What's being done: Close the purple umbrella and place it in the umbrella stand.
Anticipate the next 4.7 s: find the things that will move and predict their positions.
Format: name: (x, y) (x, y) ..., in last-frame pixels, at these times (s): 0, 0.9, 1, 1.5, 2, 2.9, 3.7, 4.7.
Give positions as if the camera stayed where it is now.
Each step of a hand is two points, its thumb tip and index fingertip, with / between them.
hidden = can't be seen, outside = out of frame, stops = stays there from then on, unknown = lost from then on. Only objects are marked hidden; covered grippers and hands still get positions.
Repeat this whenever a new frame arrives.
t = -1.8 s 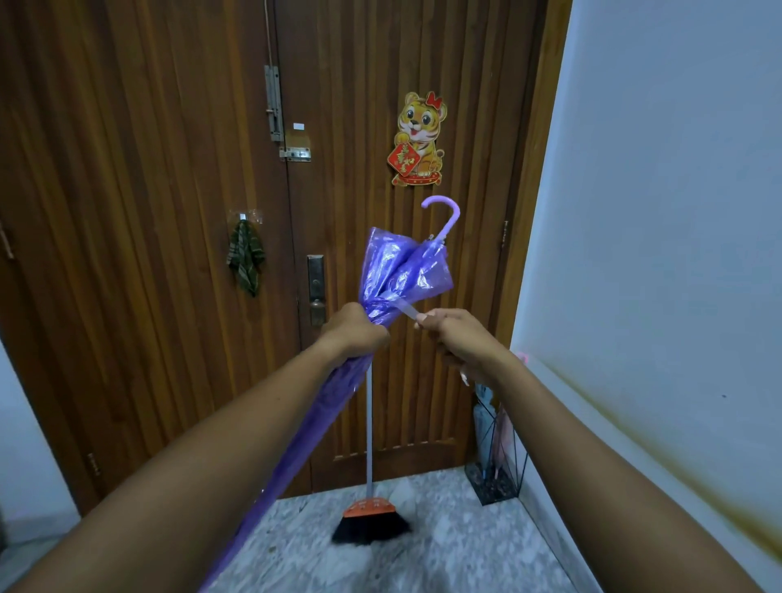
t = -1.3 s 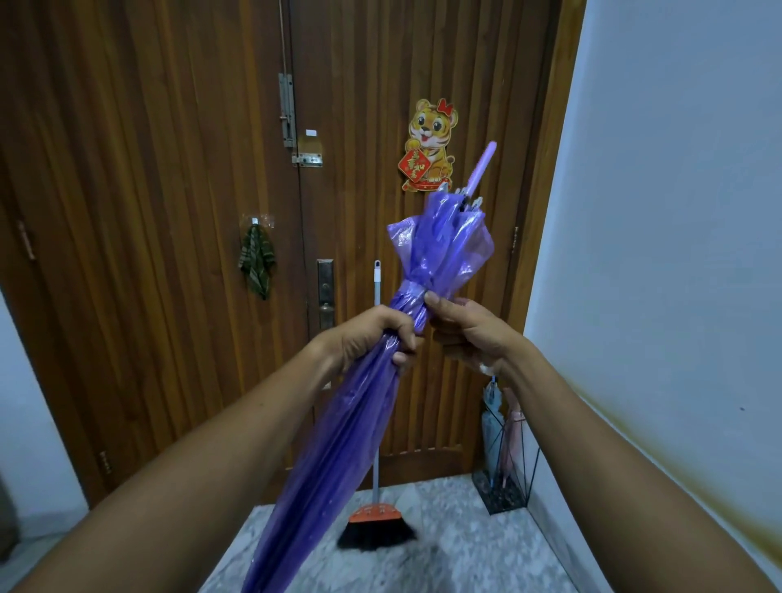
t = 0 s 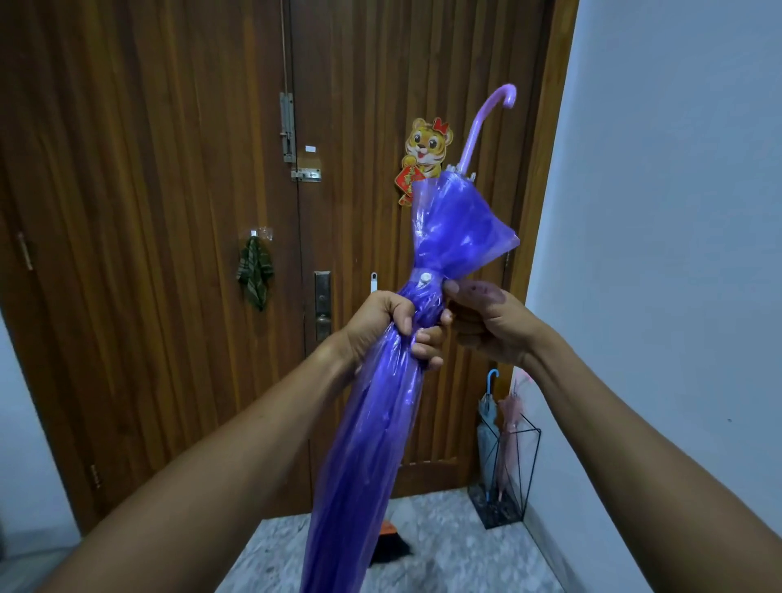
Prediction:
purple umbrella: (391, 373) (372, 389) (377, 389) (397, 323) (390, 364) (392, 368) (387, 363) (391, 360)
left hand: (417, 337)/(451, 327) (411, 342)/(404, 332) (417, 344)/(421, 336) (430, 336)/(393, 307) (426, 333)/(429, 318) (426, 311)/(405, 298) (408, 285)/(418, 292) (407, 292)/(426, 296)
right hand: (442, 287)/(453, 305) (435, 293)/(427, 314) (433, 297)/(426, 307) (419, 293)/(421, 298) (426, 283)/(431, 293) (423, 289)/(422, 298) (423, 273)/(422, 284) (425, 280)/(423, 281)

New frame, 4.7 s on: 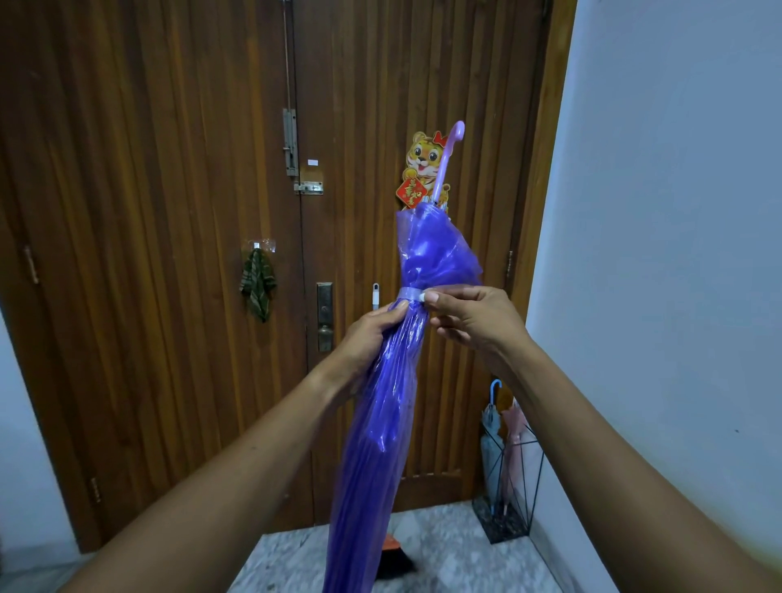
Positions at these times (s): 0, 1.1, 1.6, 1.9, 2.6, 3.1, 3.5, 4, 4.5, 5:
purple umbrella: (393, 373) (397, 371) (395, 372) (393, 373) (395, 352) (404, 332) (457, 319) (520, 302) (514, 305) (516, 328)
left hand: (410, 305)/(428, 309) (410, 309)/(418, 289) (410, 307)/(414, 288) (408, 310)/(418, 294) (381, 299)/(400, 304) (403, 291)/(414, 283) (458, 282)/(462, 275) (514, 282)/(518, 278) (514, 283)/(517, 283) (514, 324)/(516, 321)
right hand: (427, 294)/(425, 295) (423, 300)/(427, 296) (423, 303)/(426, 298) (421, 303)/(424, 297) (402, 305)/(412, 298) (424, 277)/(428, 290) (462, 294)/(469, 282) (523, 282)/(523, 285) (515, 288)/(519, 284) (519, 326)/(522, 320)

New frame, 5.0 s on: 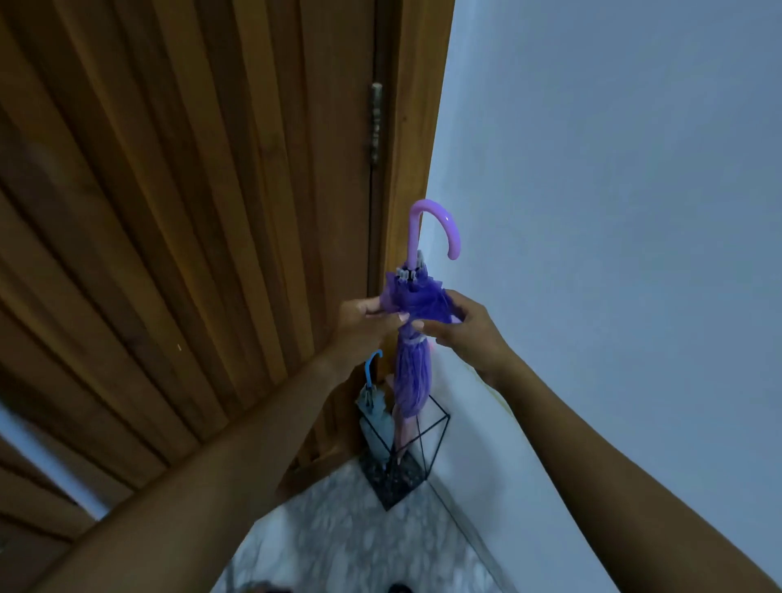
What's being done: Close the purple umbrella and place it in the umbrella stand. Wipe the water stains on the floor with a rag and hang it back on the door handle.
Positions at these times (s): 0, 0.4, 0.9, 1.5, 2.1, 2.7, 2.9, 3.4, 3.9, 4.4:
purple umbrella: (413, 348) (415, 371) (411, 406) (410, 403) (417, 381) stops
left hand: (404, 320)/(408, 306) (407, 368)/(404, 365) (405, 404)/(400, 402) (402, 404)/(397, 399) (328, 419)/(332, 411) unknown
right hand: (416, 325)/(421, 299) (423, 365)/(423, 349) (415, 400)/(414, 398) (415, 400)/(421, 392) (358, 409)/(365, 397) outside unknown

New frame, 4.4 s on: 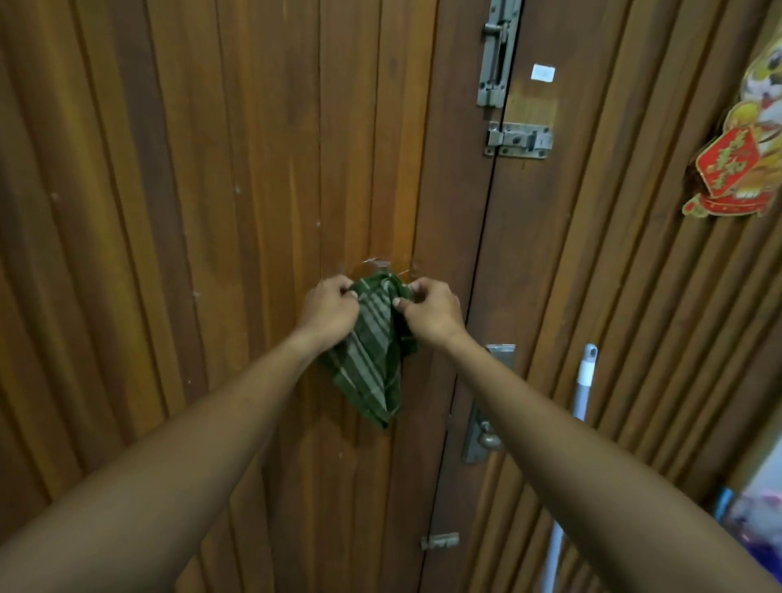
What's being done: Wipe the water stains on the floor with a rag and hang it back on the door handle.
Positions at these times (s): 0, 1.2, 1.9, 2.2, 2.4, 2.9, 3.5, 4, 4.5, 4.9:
green plaid rag: (373, 342) outside outside outside outside outside outside outside outside outside
left hand: (353, 288)/(364, 299) outside outside outside outside outside outside outside outside outside
right hand: (395, 295)/(401, 302) outside outside outside outside outside outside outside outside outside

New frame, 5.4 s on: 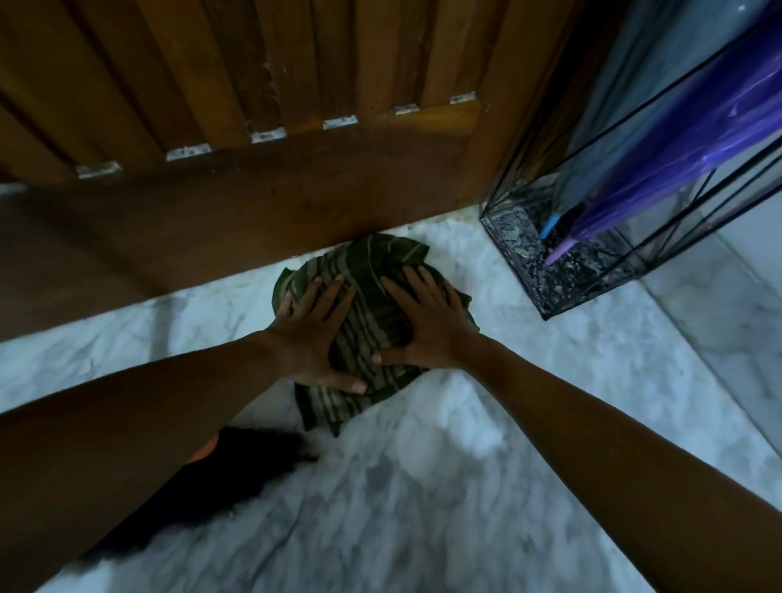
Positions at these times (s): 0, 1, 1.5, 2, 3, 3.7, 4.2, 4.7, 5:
green plaid rag: (367, 324) (593, 401) (645, 430) (609, 468) (442, 354) hidden hidden hidden hidden
left hand: (364, 389)/(352, 288) (622, 496)/(618, 375) (659, 522)/(670, 398) (593, 582)/(633, 446) (440, 395)/(441, 349) unknown
right hand: (374, 354)/(385, 276) (631, 455)/(650, 367) (673, 491)/(717, 409) (629, 550)/(677, 446) (464, 426)/(471, 342) unknown

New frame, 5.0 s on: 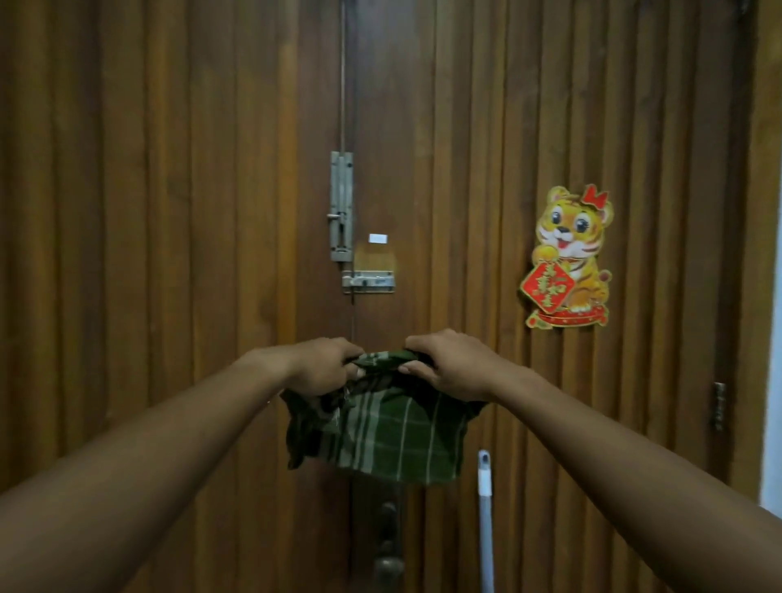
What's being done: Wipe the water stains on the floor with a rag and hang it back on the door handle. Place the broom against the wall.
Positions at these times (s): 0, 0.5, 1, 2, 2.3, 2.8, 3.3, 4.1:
green plaid rag: (385, 418) (321, 450) (285, 469) (282, 438) (256, 467) (256, 467) hidden hidden
broom with orange head: (485, 538) (485, 538) (485, 538) (485, 538) (485, 538) (506, 583) outside hidden
left hand: (368, 368)/(370, 378) (308, 410)/(323, 409) (263, 390)/(266, 395) (281, 444)/(288, 421) (395, 505)/(400, 500) (494, 570)/(481, 568) outside unknown
right hand: (398, 363)/(415, 369) (340, 388)/(341, 397) (265, 388)/(273, 390) (308, 442)/(307, 431) (418, 463)/(417, 466) (491, 518)/(487, 516) (640, 576)/(648, 574) unknown

